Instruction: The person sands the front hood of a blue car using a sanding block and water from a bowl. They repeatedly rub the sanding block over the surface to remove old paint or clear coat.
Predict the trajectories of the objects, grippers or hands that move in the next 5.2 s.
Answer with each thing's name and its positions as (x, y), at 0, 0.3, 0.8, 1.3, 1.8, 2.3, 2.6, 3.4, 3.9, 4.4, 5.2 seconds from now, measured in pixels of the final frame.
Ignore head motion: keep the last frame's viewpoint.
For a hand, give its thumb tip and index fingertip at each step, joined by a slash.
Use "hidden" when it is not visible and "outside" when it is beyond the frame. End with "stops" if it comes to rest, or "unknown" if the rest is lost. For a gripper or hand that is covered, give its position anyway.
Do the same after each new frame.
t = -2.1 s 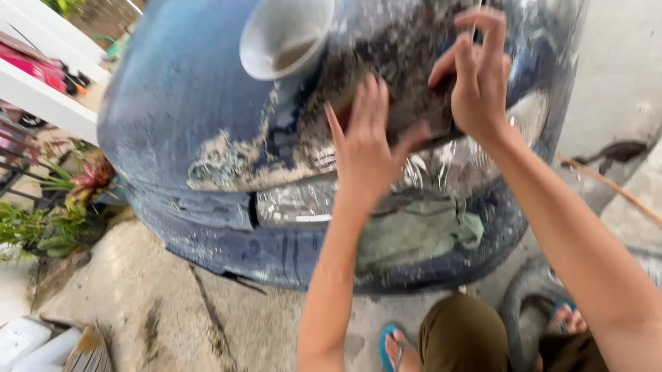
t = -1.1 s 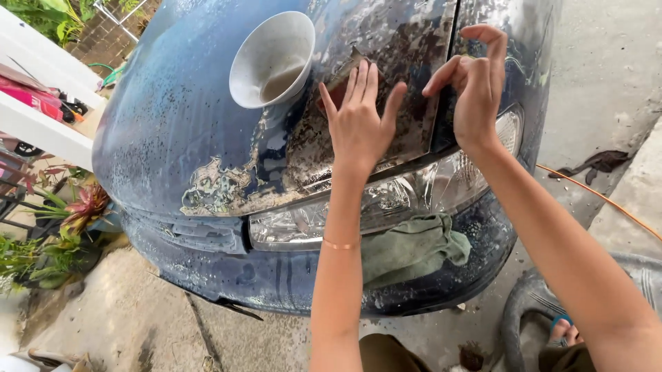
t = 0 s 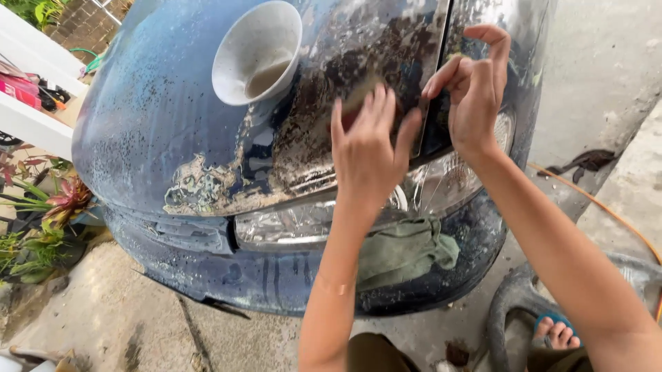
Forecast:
dark red sanding block: (364, 105) (350, 83) (352, 86) (345, 100) (355, 96) (355, 167) (354, 133) (347, 132) (367, 116) (352, 101) (342, 107)
left hand: (419, 119)/(395, 91) (403, 88)/(376, 57) (393, 92)/(377, 64) (390, 113)/(373, 78) (407, 109)/(382, 75) (324, 196)/(316, 159) (269, 184)/(266, 153) (301, 161)/(301, 142) (313, 165)/(306, 143) (318, 172)/(307, 139) (305, 180)/(303, 145)
right hand: (464, 64)/(464, 39) (462, 68)/(463, 42) (463, 68)/(464, 41) (458, 67)/(459, 40) (458, 68)/(458, 44) (368, 178)/(351, 150) (325, 183)/(314, 132) (311, 170)/(324, 113) (323, 152)/(346, 94) (307, 128)/(333, 73) (306, 149)/(320, 89)

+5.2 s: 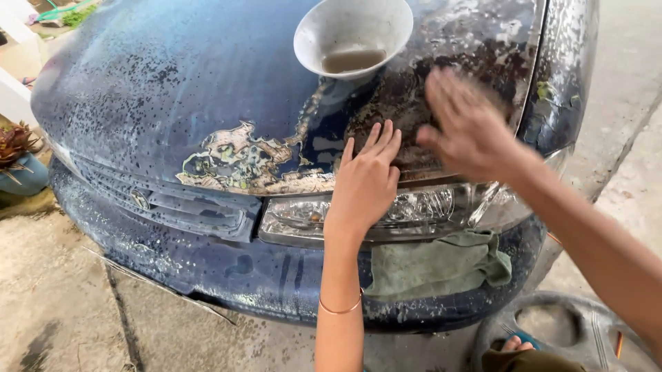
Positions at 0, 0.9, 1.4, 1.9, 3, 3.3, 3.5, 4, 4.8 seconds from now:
dark red sanding block: (463, 96) (447, 108) (449, 105) (444, 95) (395, 178) (395, 188) (400, 165) (391, 187) (404, 158)
left hand: (393, 166)/(397, 129) (390, 165)/(392, 136) (389, 170)/(394, 142) (392, 173)/(390, 142) (356, 183)/(362, 153) (362, 183)/(362, 155) (359, 193)/(363, 159) (352, 194)/(357, 154) (344, 190)/(353, 149)
right hand: (416, 130)/(430, 77) (392, 124)/(415, 78) (421, 138)/(429, 81) (406, 114)/(421, 70) (369, 229)/(381, 157) (363, 244)/(376, 168) (371, 208)/(390, 140) (369, 239)/(378, 170) (379, 202)/(389, 135)

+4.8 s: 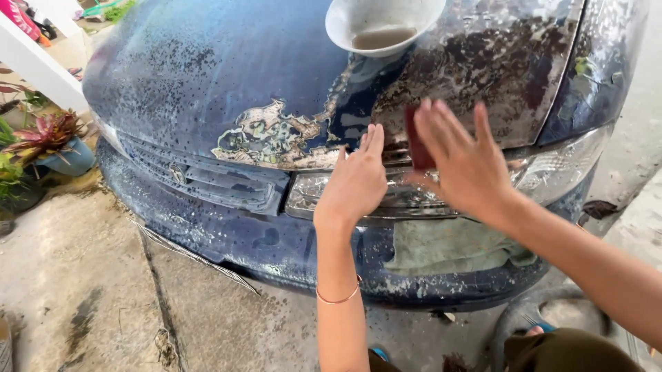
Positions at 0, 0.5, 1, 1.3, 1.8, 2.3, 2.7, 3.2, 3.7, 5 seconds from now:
dark red sanding block: (429, 135) (426, 140) (441, 154) (438, 162) (442, 138) (418, 159) (409, 135) (420, 161) (434, 123) (463, 134)
left hand: (369, 165)/(378, 126) (381, 171)/(382, 129) (380, 179)/(387, 139) (382, 176)/(389, 137) (379, 178)/(387, 139) (367, 182)/(380, 144) (370, 185)/(379, 148) stops
right hand: (402, 178)/(415, 112) (391, 185)/(409, 117) (411, 198)/(426, 128) (415, 219)/(421, 147) (411, 183)/(430, 115) (397, 206)/(404, 139) (377, 177)/(399, 113) (402, 213)/(405, 146) (395, 162)/(426, 96) (436, 170)/(463, 101)

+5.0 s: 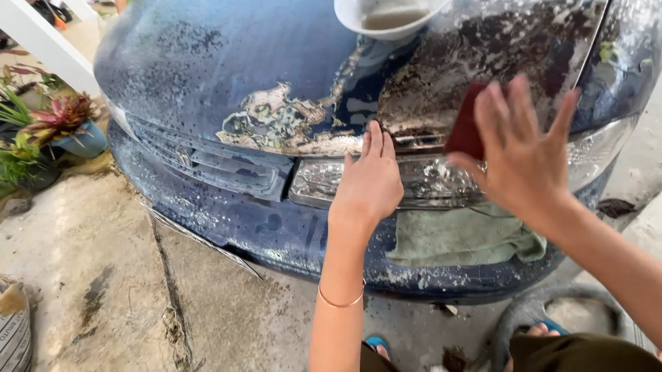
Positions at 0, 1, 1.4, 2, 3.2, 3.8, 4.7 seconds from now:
dark red sanding block: (476, 123) (477, 122) (473, 128) (453, 142) (520, 142) (493, 141) (475, 135)
left hand: (380, 174)/(383, 133) (398, 167)/(386, 134) (399, 169)/(386, 134) (402, 163)/(387, 131) (413, 142)/(412, 108) (421, 147)/(420, 114) (453, 151)/(450, 115)
right hand: (446, 160)/(477, 88) (454, 159)/(477, 99) (438, 167)/(472, 98) (425, 190)/(442, 121) (512, 180)/(512, 128) (480, 179)/(491, 122) (452, 171)/(460, 115)

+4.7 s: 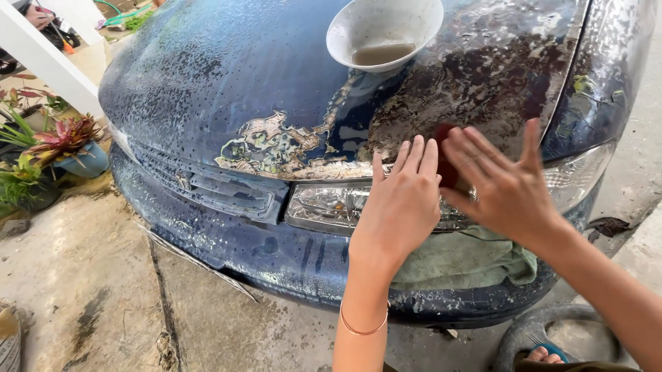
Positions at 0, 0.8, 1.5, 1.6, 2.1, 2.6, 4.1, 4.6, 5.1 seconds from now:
dark red sanding block: (457, 159) (391, 155) (455, 170) (472, 183) (458, 149) (473, 170) (432, 161) (408, 142) (435, 134)
left hand: (435, 176)/(432, 141) (436, 174)/(407, 131) (490, 201)/(447, 137) (504, 226)/(472, 152) (524, 183)/(461, 128) (528, 210)/(472, 151) (486, 185)/(430, 141) (453, 159)/(410, 117) (482, 167)/(442, 110)
right hand: (437, 194)/(442, 141) (465, 102)/(443, 89) (510, 74)/(492, 70) (510, 73)/(490, 71) (518, 75)/(496, 72) (504, 89)/(489, 78) (493, 91)/(481, 82) (482, 95)/(480, 82) (469, 93)/(489, 58)

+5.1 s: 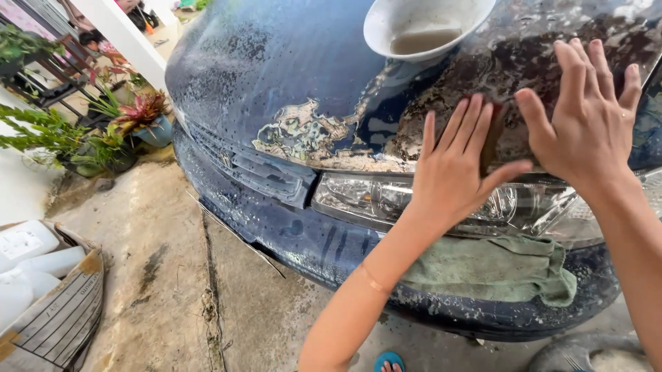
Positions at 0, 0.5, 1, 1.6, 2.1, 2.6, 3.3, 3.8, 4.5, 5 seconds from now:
dark red sanding block: (476, 134) (481, 162) (481, 146) (446, 148) (448, 128) (477, 122) (464, 95) (468, 133) (419, 116) (428, 119)
left hand: (526, 176)/(489, 106) (516, 213)/(491, 140) (532, 201)/(491, 122) (484, 191)/(459, 124) (501, 157)/(451, 98) (526, 146)/(491, 95) (503, 106)/(478, 74) (524, 168)/(505, 123) (466, 138)/(451, 99) (484, 151)/(461, 104)
right hand: (522, 90)/(558, 48) (533, 80)/(565, 46) (546, 78)/(592, 32) (544, 80)/(586, 42) (547, 88)/(574, 56) (546, 86)/(574, 56) (553, 85)/(576, 57) (545, 86)/(576, 57) (544, 86)/(571, 58) (542, 89)/(569, 59)

